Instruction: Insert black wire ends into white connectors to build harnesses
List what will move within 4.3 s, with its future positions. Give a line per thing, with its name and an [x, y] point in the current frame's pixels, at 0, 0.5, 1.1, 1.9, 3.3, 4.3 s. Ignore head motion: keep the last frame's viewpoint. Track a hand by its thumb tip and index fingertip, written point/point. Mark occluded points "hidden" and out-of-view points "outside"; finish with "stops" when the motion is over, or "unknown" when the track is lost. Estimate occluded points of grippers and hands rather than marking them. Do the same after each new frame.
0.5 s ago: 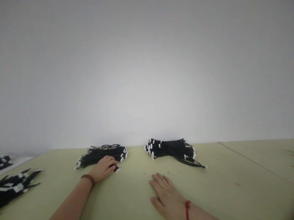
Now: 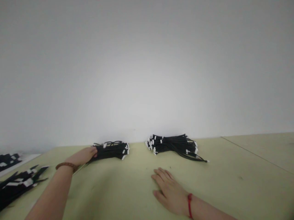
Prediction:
black wire harness with white connectors: [87, 158] [25, 152] [160, 155] [163, 145] [160, 154] [160, 146]
left hand: [99, 150]/[98, 150] [77, 129]/[85, 128] [151, 152]/[156, 149] [144, 166]/[144, 173] [143, 149]/[142, 151] [147, 138]/[145, 148]
right hand: [155, 193]/[152, 178] [154, 196]/[151, 179] [158, 132]/[157, 136] [163, 128]/[164, 130] [153, 146]/[154, 153] unknown

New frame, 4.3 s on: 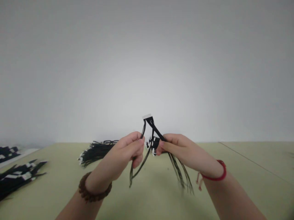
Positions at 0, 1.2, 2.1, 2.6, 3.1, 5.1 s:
black wire harness with white connectors: [157, 147] [154, 149] [153, 160] [152, 160] [149, 158] [129, 161]
left hand: [145, 139]/[143, 148] [146, 140]/[148, 150] [152, 146]/[149, 148] [151, 149]/[150, 153] [150, 148]/[157, 143] [125, 132]/[125, 139]

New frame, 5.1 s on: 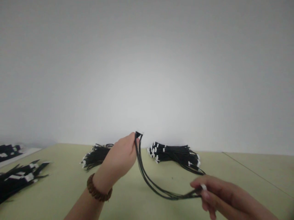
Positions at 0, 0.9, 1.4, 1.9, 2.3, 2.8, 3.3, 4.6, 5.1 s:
black wire harness with white connectors: [143, 170] [167, 180] [167, 187] [173, 183] [177, 181] [179, 183] outside [146, 219] [147, 217]
left hand: [138, 139]/[138, 146] [168, 170]/[172, 175] unknown

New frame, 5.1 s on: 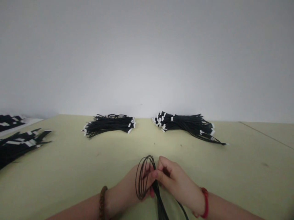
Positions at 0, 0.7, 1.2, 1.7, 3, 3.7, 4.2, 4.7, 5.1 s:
black wire harness with white connectors: [155, 185] [158, 183] [159, 181] [156, 186] [148, 174] [151, 177] [151, 176] [153, 180] [151, 175]
left hand: [162, 173]/[156, 181] [161, 173]/[159, 183] [158, 168]/[152, 185] [164, 180]/[155, 189] [149, 162]/[156, 156] [155, 163]/[160, 161] [154, 163]/[159, 160] unknown
right hand: [152, 170]/[161, 177] [154, 170]/[163, 175] [158, 168]/[166, 173] [154, 180]/[163, 180] [167, 182]/[166, 187] [162, 180]/[165, 194] [163, 183]/[160, 192] [161, 180]/[158, 192] [173, 182]/[165, 182]

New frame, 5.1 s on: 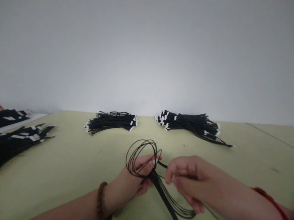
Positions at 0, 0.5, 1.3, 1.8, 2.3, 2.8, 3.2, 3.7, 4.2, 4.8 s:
left hand: [156, 160]/[160, 160] [155, 159]/[159, 159] [154, 164]/[160, 163] [154, 164]/[161, 162] [154, 169]/[158, 165] [160, 165]/[164, 168] [154, 159]/[158, 158] [153, 163]/[159, 161] [153, 164]/[161, 163] [155, 165]/[160, 164]
right hand: [176, 185]/[168, 184] [220, 126]/[215, 130] [173, 176]/[175, 191] [177, 177]/[175, 191] [178, 175]/[175, 186] [171, 185]/[169, 190] [231, 112]/[229, 113] [171, 180]/[180, 192] [170, 178]/[178, 193] [172, 180]/[180, 195]

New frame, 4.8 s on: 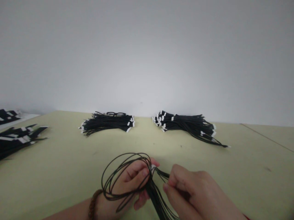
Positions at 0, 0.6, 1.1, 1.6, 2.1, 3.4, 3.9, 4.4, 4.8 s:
black wire harness with white connectors: [147, 183] [150, 192] [148, 180] [150, 185] [148, 186] [149, 179] [147, 180] [146, 179] [146, 182]
left hand: [151, 168]/[157, 167] [154, 177]/[162, 178] [148, 165]/[154, 163] [151, 170]/[156, 166] [151, 170]/[157, 166] [151, 164]/[156, 162] [150, 166]/[156, 164] [148, 167]/[154, 164] [151, 169]/[157, 166]
right hand: [168, 184]/[177, 199] [170, 183]/[176, 200] [163, 175]/[169, 159] unknown

